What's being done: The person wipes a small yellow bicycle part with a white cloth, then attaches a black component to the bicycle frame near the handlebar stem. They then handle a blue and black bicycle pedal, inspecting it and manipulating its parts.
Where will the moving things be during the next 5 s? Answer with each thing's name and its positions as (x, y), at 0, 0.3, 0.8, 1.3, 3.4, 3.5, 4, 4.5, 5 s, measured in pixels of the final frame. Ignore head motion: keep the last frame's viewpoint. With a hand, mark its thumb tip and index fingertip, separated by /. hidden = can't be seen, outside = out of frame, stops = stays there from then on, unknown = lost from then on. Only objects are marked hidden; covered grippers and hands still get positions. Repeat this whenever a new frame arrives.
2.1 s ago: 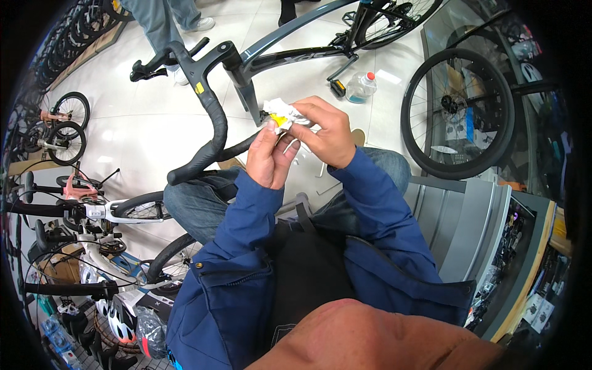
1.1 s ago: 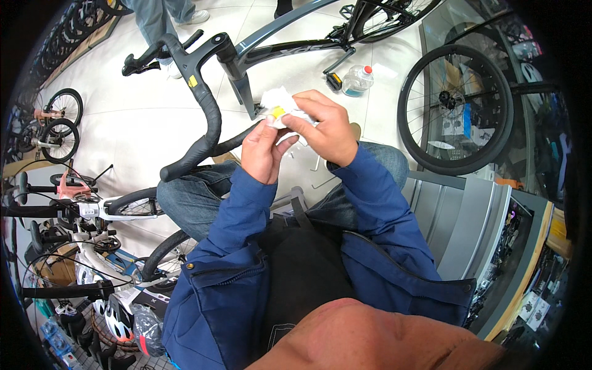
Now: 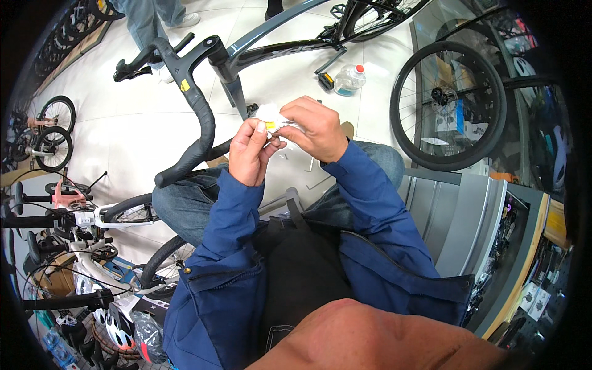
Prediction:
small yellow plastic spacer: (270, 125) (272, 124) (263, 123) (269, 123) (278, 113) (275, 114) (265, 114) (273, 120) (271, 121)
white cloth: (273, 117) (272, 113) (281, 106) (282, 127) (278, 119) (279, 119) (283, 111) (289, 121) (283, 116)
left hand: (259, 124)/(269, 126) (260, 127)/(273, 118) (253, 127)/(268, 129) (257, 125)/(267, 127) (264, 125)/(255, 113) (266, 126)/(258, 111) (260, 125)/(254, 113) (265, 126)/(260, 116) (263, 127)/(263, 119)
right hand: (282, 129)/(280, 115) (282, 126)/(278, 114) (293, 107)/(287, 96) (293, 121)/(277, 111) (281, 120)/(278, 104) (281, 124)/(276, 107) (286, 117)/(283, 98) (294, 103)/(286, 100) (287, 121)/(283, 103)

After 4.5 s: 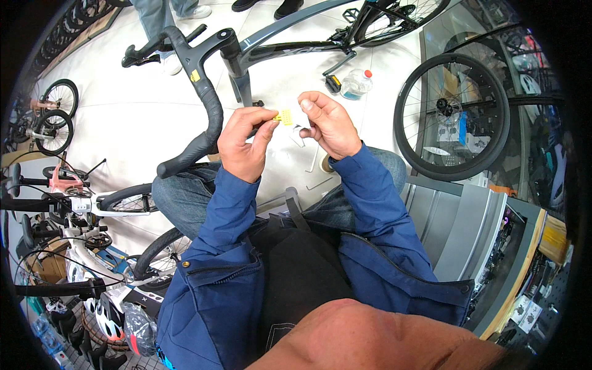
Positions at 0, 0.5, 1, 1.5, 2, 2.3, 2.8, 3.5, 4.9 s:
small yellow plastic spacer: (283, 117) (281, 119) (290, 125) (288, 130) (281, 125) (283, 125) (276, 118) (276, 123) (282, 122)
left hand: (274, 123)/(271, 113) (273, 123)/(273, 116) (281, 127)/(280, 119) (279, 133)/(281, 120) (281, 132)/(276, 117) (281, 132)/(277, 116) (276, 128)/(270, 112) (281, 129)/(275, 114) (275, 130)/(270, 121)
right hand: (305, 103)/(296, 99) (297, 119)/(294, 102) (294, 113)/(287, 107) (293, 121)/(290, 114) (296, 127)/(289, 116) (293, 124)/(289, 112) (296, 115)/(290, 102) (289, 122)/(287, 111) (299, 108)/(283, 108)

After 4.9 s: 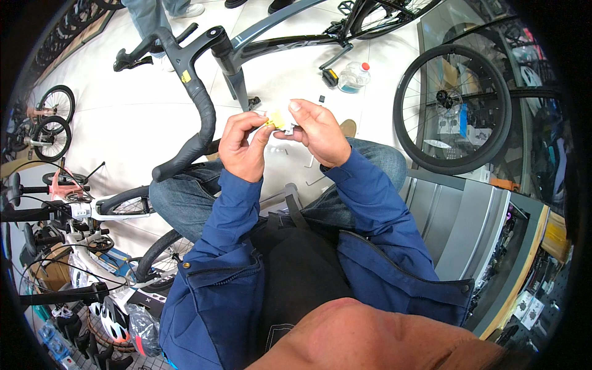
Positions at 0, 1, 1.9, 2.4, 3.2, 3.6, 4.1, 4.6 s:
small yellow plastic spacer: (276, 120) (280, 128) (269, 126) (275, 120) (277, 128) (274, 127) (272, 132) (269, 131)
right hand: (293, 105)/(277, 105) (280, 119)/(274, 110) (288, 109)/(284, 98) (287, 114)/(283, 102) (287, 125)/(282, 115) (285, 123)/(279, 113) (288, 130)/(282, 122) (286, 131)/(280, 121)

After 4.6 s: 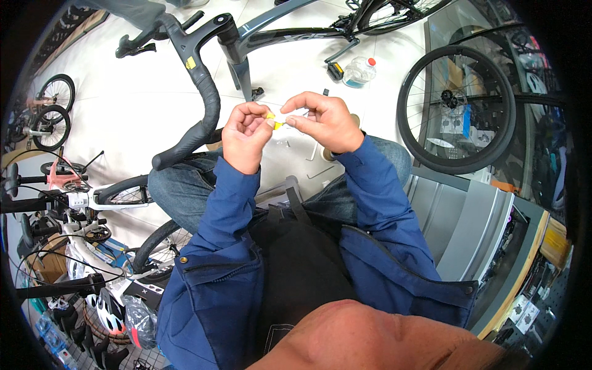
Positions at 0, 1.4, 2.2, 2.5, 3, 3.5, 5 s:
small yellow plastic spacer: (274, 121) (264, 114) (285, 164) (283, 167) (287, 160) (286, 151) (279, 155)
white cloth: (290, 115) (279, 113) (294, 166) (295, 168) (301, 164) (294, 140) (297, 129)
left hand: (271, 121)/(262, 109) (253, 120)/(258, 111) (278, 167)/(283, 164) (275, 167)/(279, 162) (278, 158)/(279, 155) (281, 144)/(284, 143) (277, 138)/(287, 134)
right hand: (292, 122)/(286, 111) (278, 118)/(268, 102) (288, 171)/(289, 162) (288, 174)/(290, 165) (290, 172)/(290, 159) (288, 150)/(290, 140) (293, 119)/(292, 117)

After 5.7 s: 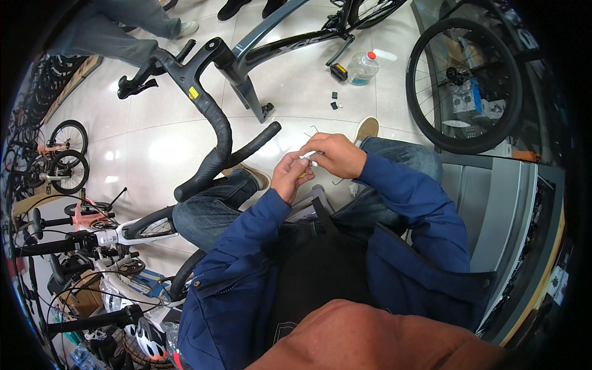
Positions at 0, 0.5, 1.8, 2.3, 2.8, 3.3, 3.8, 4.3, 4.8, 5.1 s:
small yellow plastic spacer: (303, 174) (295, 168) hidden (281, 158) stops
white cloth: (309, 157) (315, 160) (276, 107) (266, 109) (265, 109) (263, 110) (264, 110) hidden hidden hidden
thin metal hex key: hidden (311, 137) (311, 137) (311, 137) (311, 137) (311, 137) (311, 137) (311, 137) (307, 141) (298, 131)
left hand: (304, 161)/(305, 155) (301, 170)/(303, 157) (281, 164)/(276, 160) (267, 143)/(261, 139) (262, 117)/(258, 115) (261, 116)/(259, 114) (261, 117)/(259, 115) (260, 115)/(257, 115) (292, 173)/(286, 162) (274, 194)/(279, 180)
right hand: (315, 158)/(305, 154) (316, 164)/(310, 156) (278, 109)/(276, 105) (272, 110)/(267, 109) (268, 110)/(267, 110) (270, 111)/(269, 111) (269, 113)/(271, 111) (299, 113)/(302, 113) (312, 145)/(315, 145) (291, 124)/(288, 122)

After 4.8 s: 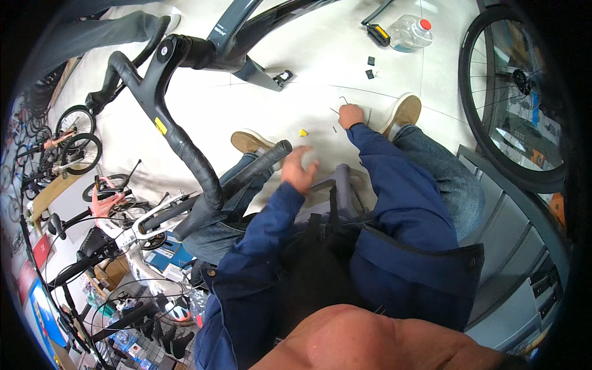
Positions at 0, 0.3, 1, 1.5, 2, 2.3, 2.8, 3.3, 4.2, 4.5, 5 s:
gray and black road bicycle: (287, 12) (287, 12) (284, 10) (285, 11) (287, 9) (286, 10) (285, 11) (285, 11) (291, 9) (294, 0) outside
thin metal hex key: (335, 111) (324, 101) (290, 74) (286, 73) (290, 73) (286, 72) (285, 73) (298, 77) (319, 85) hidden hidden
left hand: (313, 162)/(307, 148) (283, 233)/(289, 218) (190, 62)/(170, 31) (187, 62)/(169, 30) (186, 62)/(169, 32) (185, 63)/(167, 33) (180, 63)/(164, 33) (176, 64)/(162, 33) (180, 64)/(164, 33) (184, 60)/(162, 31) (181, 59)/(157, 32)
right hand: (340, 113)/(343, 114) (315, 91)/(313, 88) (295, 68)/(293, 70) (292, 71)/(289, 69) (293, 73)/(292, 71) (291, 71)/(289, 70) (290, 74)/(289, 73) (286, 74)/(287, 75) (323, 84)/(329, 87) (316, 100)/(319, 100) (268, 93)/(270, 88)

